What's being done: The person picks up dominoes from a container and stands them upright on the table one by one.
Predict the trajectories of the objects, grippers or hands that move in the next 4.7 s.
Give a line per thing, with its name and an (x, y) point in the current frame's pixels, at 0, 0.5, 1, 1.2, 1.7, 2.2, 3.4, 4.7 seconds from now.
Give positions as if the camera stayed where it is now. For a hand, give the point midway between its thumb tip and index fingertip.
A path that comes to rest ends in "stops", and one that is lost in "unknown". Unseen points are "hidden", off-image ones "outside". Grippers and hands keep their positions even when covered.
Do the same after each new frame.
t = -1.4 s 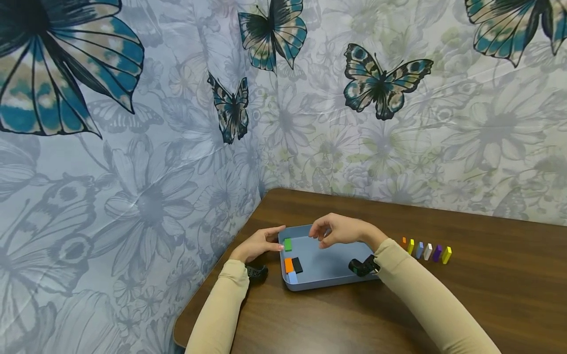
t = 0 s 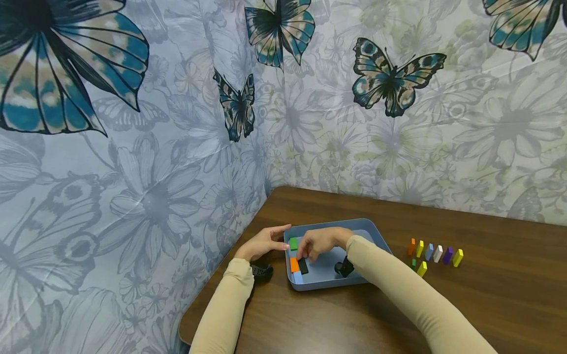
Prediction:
black domino: (303, 265) (307, 267) (304, 268) (304, 269) (305, 268) (308, 268) (318, 242) (403, 245)
right hand: (304, 263) (309, 264) (306, 265) (306, 267) (309, 267) (311, 266) (321, 241) (403, 242)

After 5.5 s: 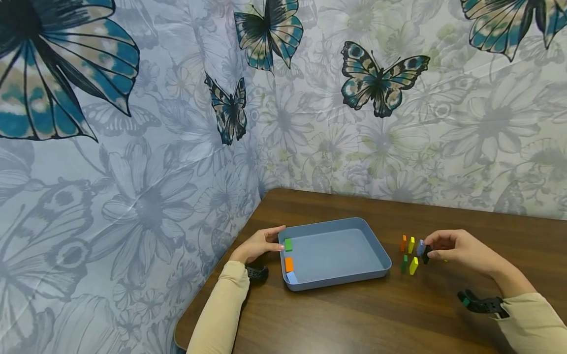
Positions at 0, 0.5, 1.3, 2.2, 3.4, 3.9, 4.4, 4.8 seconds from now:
black domino: (426, 255) (424, 262) (423, 268) (421, 270) hidden hidden (420, 270) (420, 270)
right hand: (430, 253) (426, 262) (425, 268) (425, 268) (349, 240) (309, 245) (289, 254) (286, 254)

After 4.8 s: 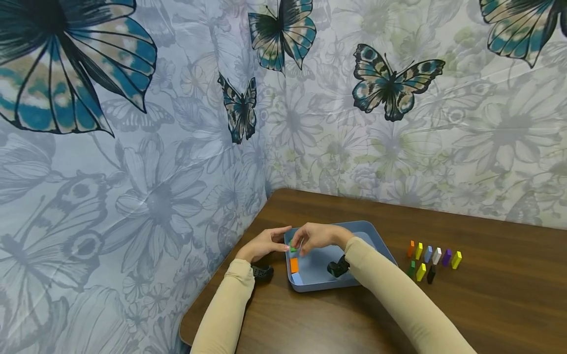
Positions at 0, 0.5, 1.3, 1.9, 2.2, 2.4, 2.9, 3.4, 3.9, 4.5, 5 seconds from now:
orange domino: (295, 265) (295, 265) (300, 266) (305, 266) (305, 265) (306, 265) (307, 264) (308, 264) (308, 259) (314, 249) (322, 244)
right hand: (296, 254) (295, 262) (300, 266) (305, 265) (307, 265) (308, 264) (309, 264) (309, 263) (308, 257) (312, 247) (320, 240)

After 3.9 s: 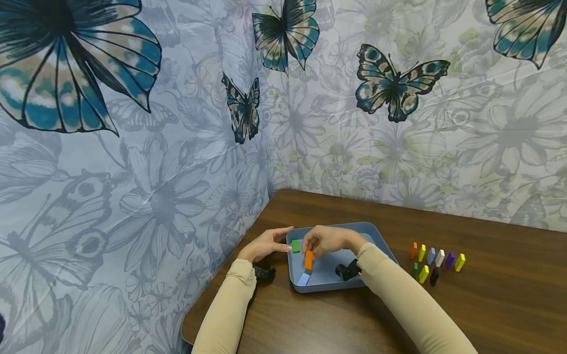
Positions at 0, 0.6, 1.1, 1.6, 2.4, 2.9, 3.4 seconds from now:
orange domino: (308, 261) (315, 251) (322, 246) (332, 243) (369, 242) (407, 246) (442, 254)
right hand: (308, 259) (312, 249) (320, 241) (329, 239) (369, 239) (412, 246) (447, 255)

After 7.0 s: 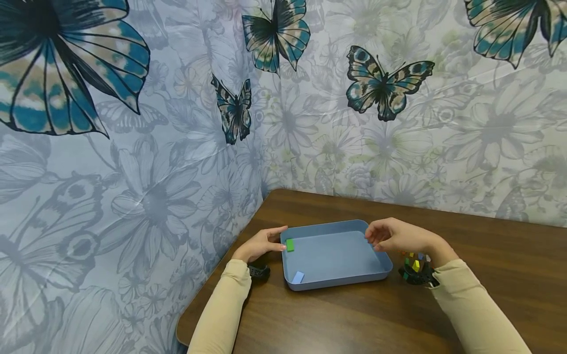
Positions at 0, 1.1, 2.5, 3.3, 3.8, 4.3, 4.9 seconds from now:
light blue domino: (298, 277) (298, 277) (299, 277) (298, 276) (302, 269) (305, 263) (313, 258)
right hand: (371, 246) (311, 261) (303, 278) (304, 275) (306, 267) (309, 259) (317, 254)

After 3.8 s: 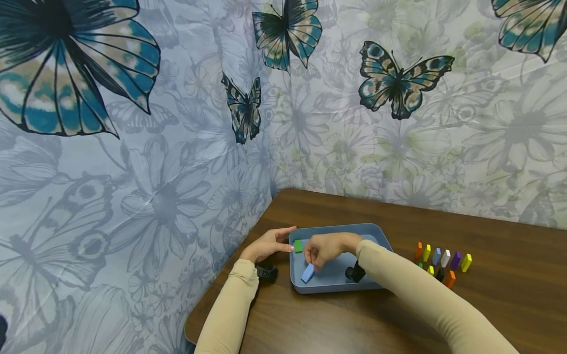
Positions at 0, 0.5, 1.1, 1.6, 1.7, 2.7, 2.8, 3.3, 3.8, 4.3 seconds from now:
light blue domino: (308, 272) (312, 266) (320, 261) (328, 256) (329, 255) (375, 251) (382, 251) (413, 252) (450, 254) (468, 262)
right hand: (313, 270) (316, 261) (324, 257) (332, 254) (332, 253) (377, 248) (385, 248) (416, 248) (456, 250) (476, 261)

